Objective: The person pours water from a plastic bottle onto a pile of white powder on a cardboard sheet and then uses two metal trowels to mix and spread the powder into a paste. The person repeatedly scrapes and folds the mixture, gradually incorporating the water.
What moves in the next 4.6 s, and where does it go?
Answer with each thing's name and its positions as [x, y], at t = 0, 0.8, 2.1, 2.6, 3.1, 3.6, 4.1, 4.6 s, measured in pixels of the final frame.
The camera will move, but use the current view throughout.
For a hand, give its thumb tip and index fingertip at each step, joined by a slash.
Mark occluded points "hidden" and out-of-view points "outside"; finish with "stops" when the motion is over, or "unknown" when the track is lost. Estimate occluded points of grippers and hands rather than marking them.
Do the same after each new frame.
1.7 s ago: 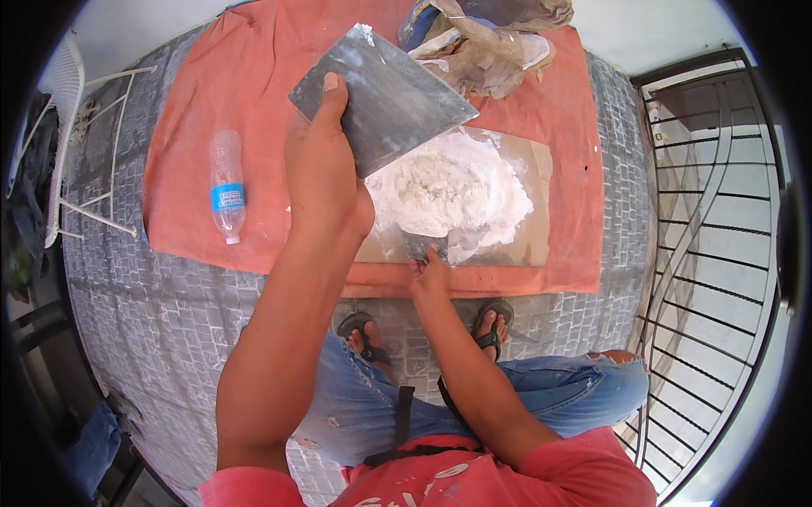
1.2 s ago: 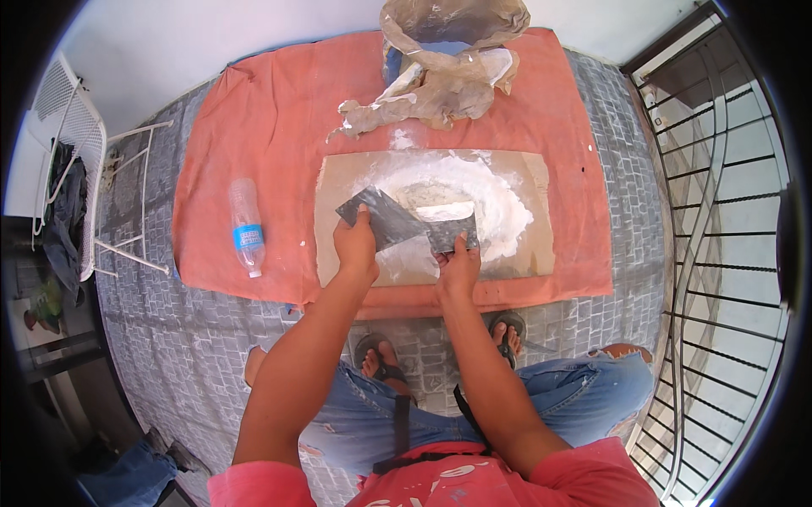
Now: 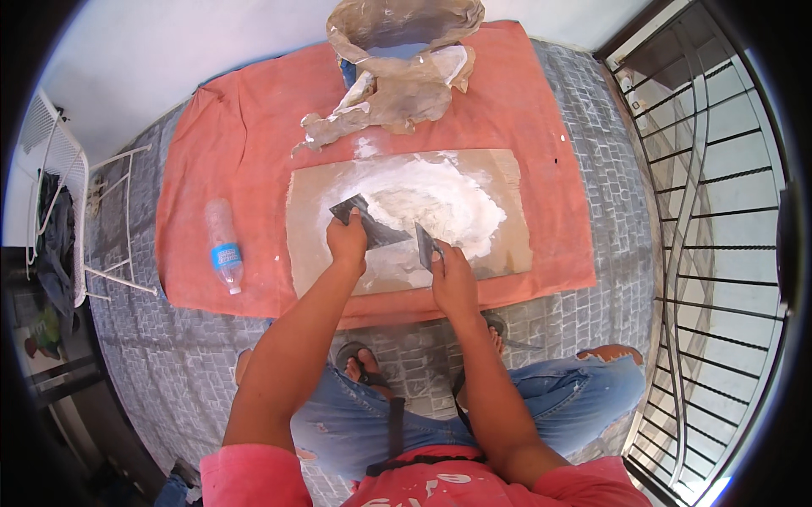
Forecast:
large metal scraper blade: [368, 223] [373, 240] [380, 211] [415, 230] [365, 215] [366, 230] [315, 193] [253, 144]
small metal scraper blade: [425, 246] [403, 211] [441, 220] [431, 195] [446, 233] [408, 209] [445, 201] [395, 334]
left hand: [356, 209]/[359, 214] [362, 222]/[361, 226] [361, 205]/[366, 206] [392, 218]/[402, 222] [350, 201]/[354, 204] [349, 215]/[352, 216] [286, 182]/[296, 179] [208, 143]/[228, 135]
right hand: [436, 255]/[437, 241] [412, 219]/[408, 204] [456, 210]/[461, 194] [426, 208]/[404, 210] [447, 235]/[456, 219] [416, 218]/[412, 198] [461, 192]/[457, 170] [372, 315]/[355, 299]

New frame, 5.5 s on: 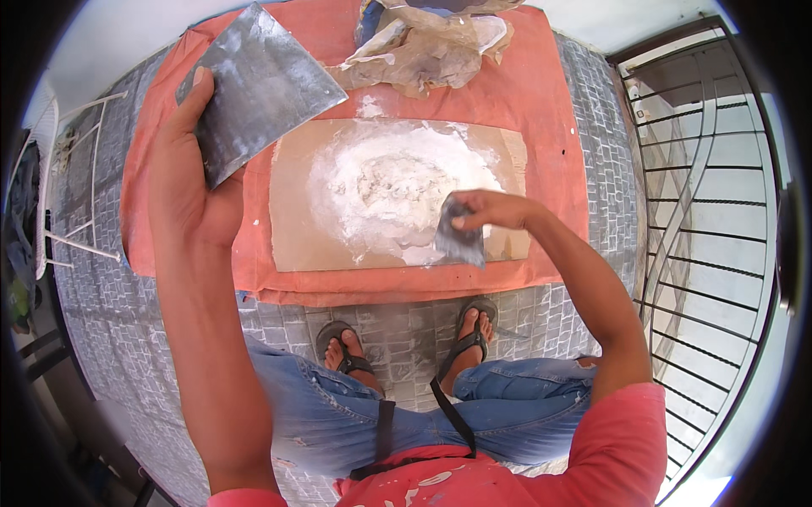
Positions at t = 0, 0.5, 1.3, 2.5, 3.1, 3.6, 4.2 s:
large metal scraper blade: [258, 91] [252, 90] [254, 84] [250, 80] [242, 79] [250, 74] [264, 74]
small metal scraper blade: [461, 232] [477, 156] [497, 189] [415, 156] [387, 157] [375, 166] [372, 195]
left hand: [203, 70]/[218, 68] [196, 71]/[212, 68] [199, 65]/[221, 60] [185, 65]/[219, 59] [179, 67]/[213, 58] [186, 63]/[217, 55] [200, 63]/[228, 49]
right hand: [454, 229]/[441, 221] [481, 149]/[477, 147] [499, 178]/[496, 177] [426, 158]/[419, 157] [407, 157]/[392, 157] [392, 168]/[380, 174] [385, 189]/[377, 195]

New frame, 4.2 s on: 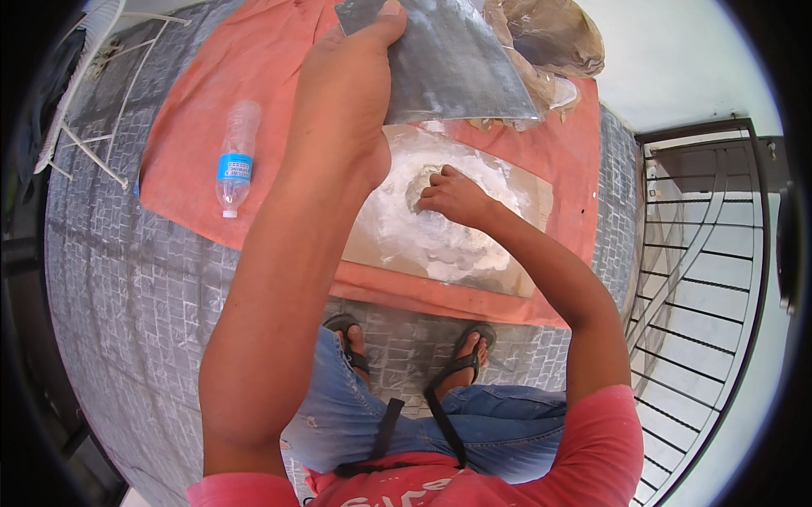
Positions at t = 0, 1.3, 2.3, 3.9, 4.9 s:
large metal scraper blade: [444, 61] [441, 67] [452, 87] [400, 72] [360, 96]
small metal scraper blade: [422, 203] [464, 194] [483, 197] hidden hidden
left hand: [394, 16]/[413, 19] [387, 16]/[401, 26] [410, 35]/[419, 45] [373, 47]/[379, 50] [328, 72]/[337, 82]
right hand: [436, 201]/[426, 205] [474, 201]/[468, 197] [498, 203]/[484, 197] [483, 205]/[483, 203] [488, 184]/[485, 183]

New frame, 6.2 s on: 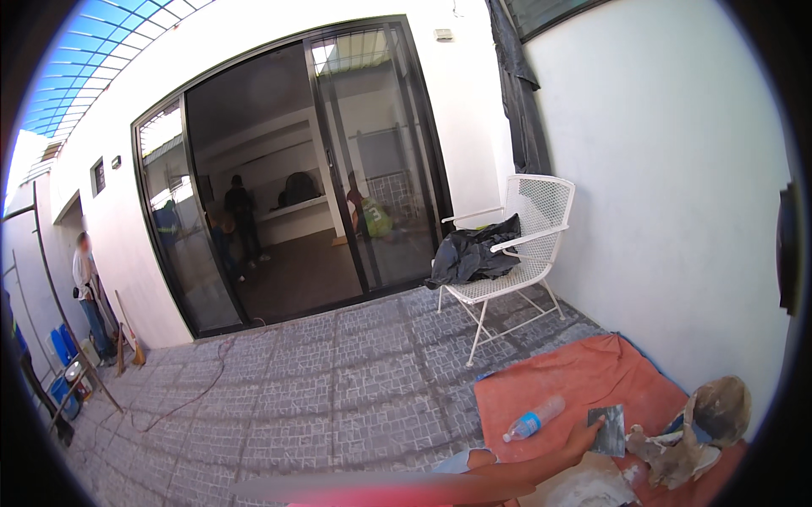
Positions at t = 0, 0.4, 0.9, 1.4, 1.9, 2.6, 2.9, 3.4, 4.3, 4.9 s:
large metal scraper blade: [608, 430] [608, 428] [605, 444] outside outside outside outside outside outside outside
left hand: [604, 416]/[605, 419] [605, 414]/[606, 419] [597, 434]/[598, 436] outside outside outside [577, 506]/outside outside outside outside
right hand: outside outside/[627, 506] outside outside outside outside outside outside outside outside

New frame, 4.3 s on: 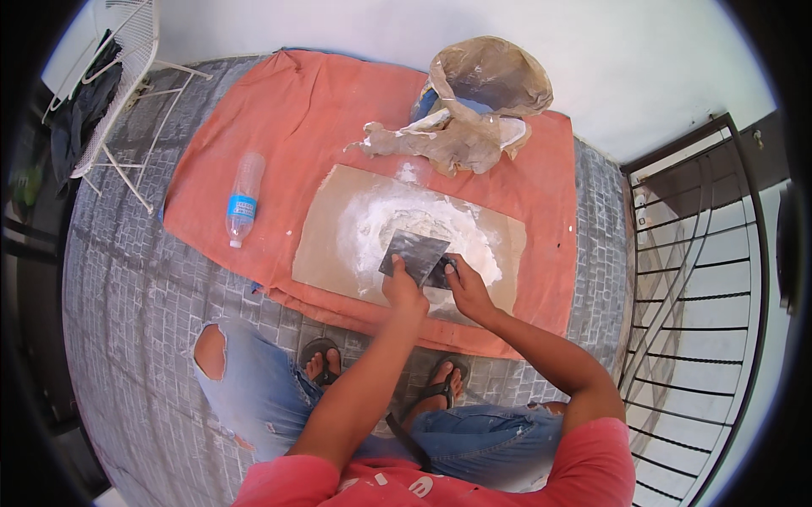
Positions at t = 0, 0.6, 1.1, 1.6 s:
large metal scraper blade: [415, 256] [455, 275] [428, 255] [415, 278]
small metal scraper blade: [440, 273] [461, 243] [464, 296] [424, 253]
left hand: [394, 255]/[398, 252] [436, 267]/[440, 267] [408, 248]/[412, 248] [400, 261]/[400, 264]
right hand: [450, 264]/[447, 253] [454, 234]/[435, 243] [461, 274]/[454, 286] [432, 264]/[428, 254]

